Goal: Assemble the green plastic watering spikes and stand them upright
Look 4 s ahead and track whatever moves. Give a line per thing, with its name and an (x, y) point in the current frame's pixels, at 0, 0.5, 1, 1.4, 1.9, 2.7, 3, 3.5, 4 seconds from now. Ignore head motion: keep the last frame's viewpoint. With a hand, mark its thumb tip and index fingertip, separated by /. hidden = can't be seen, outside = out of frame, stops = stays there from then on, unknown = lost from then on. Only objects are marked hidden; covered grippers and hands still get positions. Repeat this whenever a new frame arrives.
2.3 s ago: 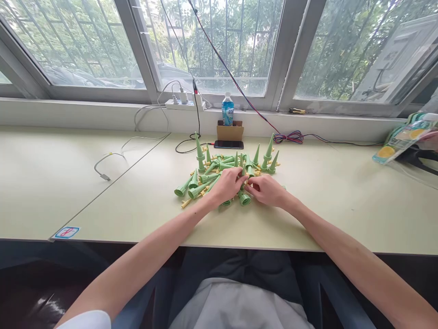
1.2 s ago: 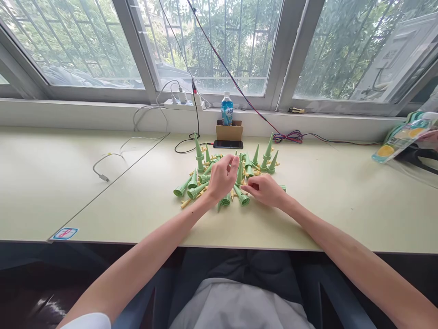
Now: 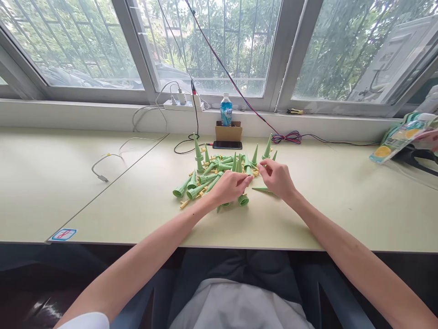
left hand: (254, 178)/(245, 192) (251, 172)/(242, 188) (243, 161)/(239, 180) (238, 160)/(234, 166) (240, 168)/(237, 165) (241, 173)/(239, 172) stops
right hand: (259, 166)/(259, 171) (264, 168)/(259, 167) (261, 175)/(256, 177) (265, 177)/(262, 178) (267, 177)/(264, 180) (272, 175)/(265, 172) (274, 176)/(268, 176) stops

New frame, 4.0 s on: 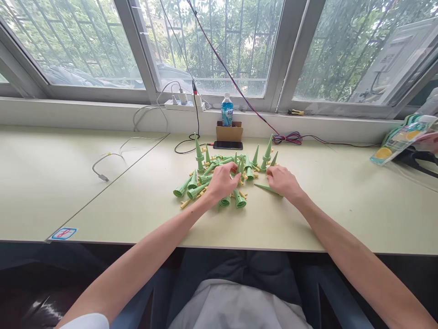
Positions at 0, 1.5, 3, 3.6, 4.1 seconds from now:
small yellow drip valve: (270, 175) (248, 174) stops
right hand: (271, 176)/(267, 178) (252, 175)/(246, 172) (249, 176)/(246, 175) stops

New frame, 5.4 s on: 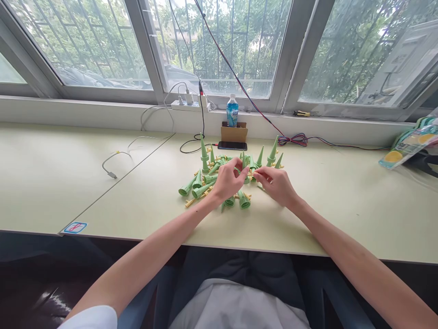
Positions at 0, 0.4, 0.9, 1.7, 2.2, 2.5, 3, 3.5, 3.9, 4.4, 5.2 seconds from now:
right hand: (255, 174)/(254, 178) (255, 173)/(261, 185) (254, 175)/(264, 187) (253, 177)/(264, 186) (253, 178)/(268, 186) (253, 177)/(269, 186) (253, 177)/(266, 186) (253, 176)/(265, 188) (253, 178)/(269, 187) (251, 180)/(266, 186) (253, 178)/(265, 188)

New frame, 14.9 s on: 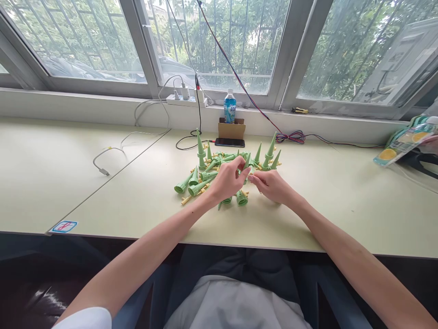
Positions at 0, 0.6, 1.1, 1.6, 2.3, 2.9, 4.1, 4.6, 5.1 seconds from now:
right hand: (250, 176)/(262, 189) (250, 176)/(260, 189) (249, 176)/(261, 189) (249, 176)/(257, 190) (251, 176)/(255, 182) (252, 173)/(259, 185) (251, 180)/(258, 186) (249, 183)/(249, 188) (249, 183)/(253, 190)

